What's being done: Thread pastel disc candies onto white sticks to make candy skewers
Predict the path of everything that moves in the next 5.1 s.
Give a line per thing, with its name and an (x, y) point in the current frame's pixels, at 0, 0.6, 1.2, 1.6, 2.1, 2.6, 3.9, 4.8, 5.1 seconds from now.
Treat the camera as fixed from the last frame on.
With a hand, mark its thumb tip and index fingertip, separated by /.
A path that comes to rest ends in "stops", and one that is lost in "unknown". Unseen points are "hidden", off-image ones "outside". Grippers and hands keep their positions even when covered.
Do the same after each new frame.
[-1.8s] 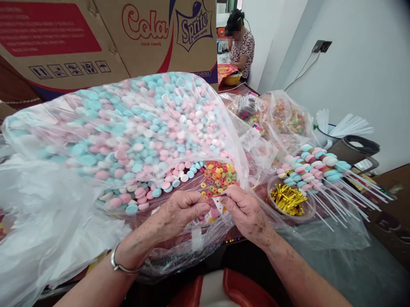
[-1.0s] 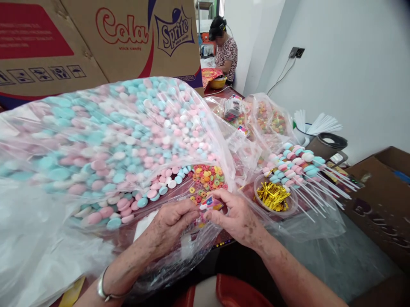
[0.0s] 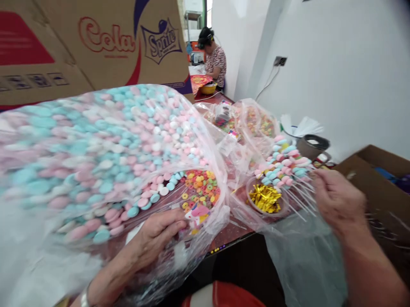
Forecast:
clear printed candy wrapper: (177, 233) (171, 239) (168, 267) (164, 291) (165, 288) (160, 294) (168, 275) (172, 272) (180, 276)
pastel candy skewer: (291, 164) (226, 213) (213, 229) (212, 246) (204, 259) (199, 258) (194, 250) (192, 252) (195, 259)
right hand: (308, 179)/(301, 179) (265, 211)/(253, 209) (250, 213)/(241, 216) (242, 219)/(243, 225) (234, 230)/(240, 240) (233, 229)/(238, 239) (226, 232)/(230, 241) (226, 230)/(233, 241) (219, 239)/(226, 247)

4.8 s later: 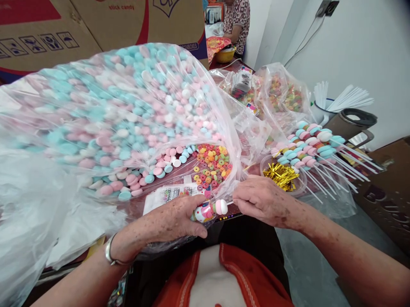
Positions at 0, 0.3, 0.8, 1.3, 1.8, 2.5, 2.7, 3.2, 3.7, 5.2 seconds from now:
clear printed candy wrapper: (184, 228) (192, 231) (196, 221) (200, 219) (200, 213) (193, 233) (195, 228) (191, 229) (207, 216) (215, 206)
pastel candy skewer: (202, 214) (204, 220) (206, 209) (202, 217) (202, 209) (195, 229) (197, 225) (193, 226) hidden (217, 203)
left hand: (211, 235)/(211, 213) (217, 234)/(218, 216) (226, 219)/(219, 207) (214, 189)/(210, 202) (207, 181)/(206, 192) (210, 206)/(220, 216) (215, 207)/(215, 223) (221, 205)/(212, 226) (219, 212)/(229, 217) (226, 187)/(226, 199)
right hand: (236, 200)/(242, 210) (229, 207)/(234, 214) (225, 196)/(225, 199) (225, 190)/(222, 195) (208, 196)/(211, 197) (219, 202)/(213, 209) (220, 195)/(216, 205) (224, 212)/(211, 200) (237, 201)/(241, 211) (234, 185)/(229, 192)

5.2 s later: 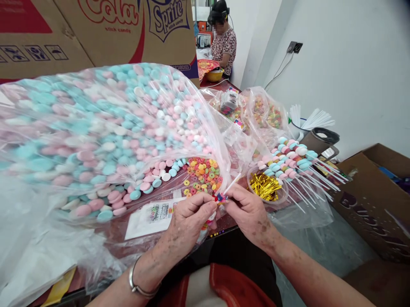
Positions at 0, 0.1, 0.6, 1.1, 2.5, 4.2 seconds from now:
clear printed candy wrapper: (206, 223) (206, 225) (205, 225) (201, 227) (183, 199) hidden
pastel candy skewer: (208, 220) (208, 221) (207, 222) (202, 223) (183, 196) hidden
gold twist tie: (220, 202) (219, 203) (217, 202) (211, 199) hidden hidden
left hand: (217, 203)/(218, 215) (216, 203)/(216, 215) (217, 202)/(213, 201) (214, 199)/(208, 203) (177, 180)/(194, 199) (71, 284)/(76, 277)
right hand: (225, 200)/(220, 208) (226, 202)/(220, 209) (225, 202)/(221, 210) (219, 206)/(213, 206) (198, 191)/(192, 199) (184, 241)/(177, 253)

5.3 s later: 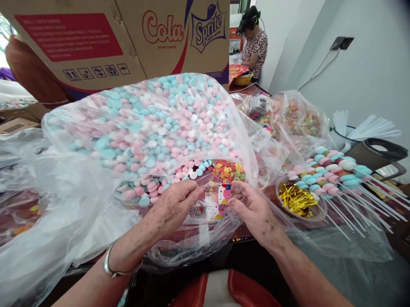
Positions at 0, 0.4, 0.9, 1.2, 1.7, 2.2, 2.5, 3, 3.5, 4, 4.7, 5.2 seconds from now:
clear printed candy wrapper: (205, 203) (208, 218) (219, 217) (219, 208) (223, 208) (213, 212) (210, 213) (210, 216) (212, 219) (211, 222) (204, 235) (203, 233)
pastel candy skewer: hidden hidden hidden hidden (323, 187) (302, 191) (267, 204) (264, 208) (257, 214) (250, 218) (236, 223) (236, 222)
left hand: (202, 189)/(193, 206) (216, 207)/(211, 214) (225, 209)/(217, 218) (223, 206)/(219, 212) (224, 208)/(222, 215) (217, 203)/(217, 215) (213, 207)/(214, 216) (216, 211)/(212, 221) (220, 214)/(212, 226) (217, 216)/(210, 223) (230, 238)/(225, 234) (232, 241)/(226, 230)
right hand: (231, 199)/(229, 190) (228, 206)/(225, 208) (241, 202)/(247, 220) (302, 189)/(293, 187) (356, 197)/(346, 203) (349, 213)/(336, 205) (315, 215)/(302, 208) (313, 213)/(301, 209) (306, 217)/(293, 213) (298, 216)/(287, 216) (277, 214)/(272, 219) (273, 216)/(275, 228)

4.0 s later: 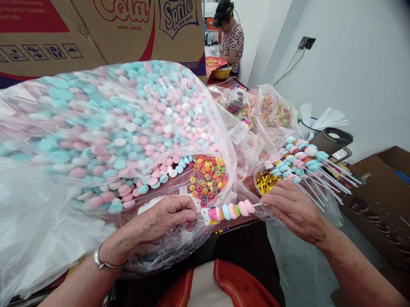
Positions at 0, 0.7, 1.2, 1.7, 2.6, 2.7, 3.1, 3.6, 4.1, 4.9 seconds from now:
clear printed candy wrapper: (189, 222) (180, 237) (179, 235) (195, 233) (202, 224) (202, 223) (196, 233) (195, 241) (195, 245) (207, 224)
pastel candy skewer: (229, 211) (216, 218) (215, 217) (208, 223) (204, 221) (204, 220) (199, 230) (197, 238) (198, 244) (208, 222)
left hand: (197, 214)/(190, 223) (209, 235)/(206, 231) (212, 237)/(207, 226) (226, 232)/(220, 224) (214, 196)/(212, 211) unknown
right hand: (271, 204)/(262, 204) (253, 204)/(248, 209) (249, 207)/(251, 217) (230, 219)/(231, 223) (212, 207)/(215, 191) (206, 212)/(211, 206) (215, 213)/(211, 201) (224, 206)/(217, 213) (224, 226)/(224, 228) (263, 182)/(263, 188)

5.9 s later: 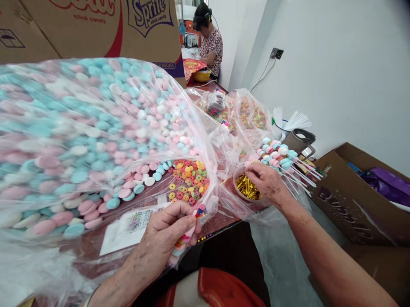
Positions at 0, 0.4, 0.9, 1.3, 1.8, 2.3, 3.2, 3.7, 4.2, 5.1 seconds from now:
clear printed candy wrapper: (184, 239) (187, 237) (207, 231) (193, 227) (186, 228) (176, 248) (172, 211) hidden hidden hidden
pastel candy skewer: (185, 236) (188, 235) (209, 226) (195, 222) (188, 223) (178, 245) (172, 207) hidden hidden hidden
gold twist tie: (245, 174) (254, 170) (217, 192) (199, 204) (196, 199) hidden hidden hidden hidden hidden
clear printed candy wrapper: (135, 224) (135, 224) (135, 224) (135, 224) (135, 224) (135, 224) (135, 224) (135, 224) (135, 224) (157, 217)
left hand: (198, 216)/(194, 224) (201, 217)/(197, 224) (218, 213)/(213, 224) (201, 207)/(199, 209) (200, 199)/(193, 204) (202, 234)/(204, 231) (109, 223)/(156, 255) unknown
right hand: (248, 172)/(244, 175) (258, 170)/(254, 170) (221, 188)/(225, 190) (209, 202)/(213, 207) (203, 209)/(199, 207) (203, 235)/(206, 230) (178, 200)/(176, 208) (128, 301)/outside (155, 290)/outside (183, 209)/(184, 192)

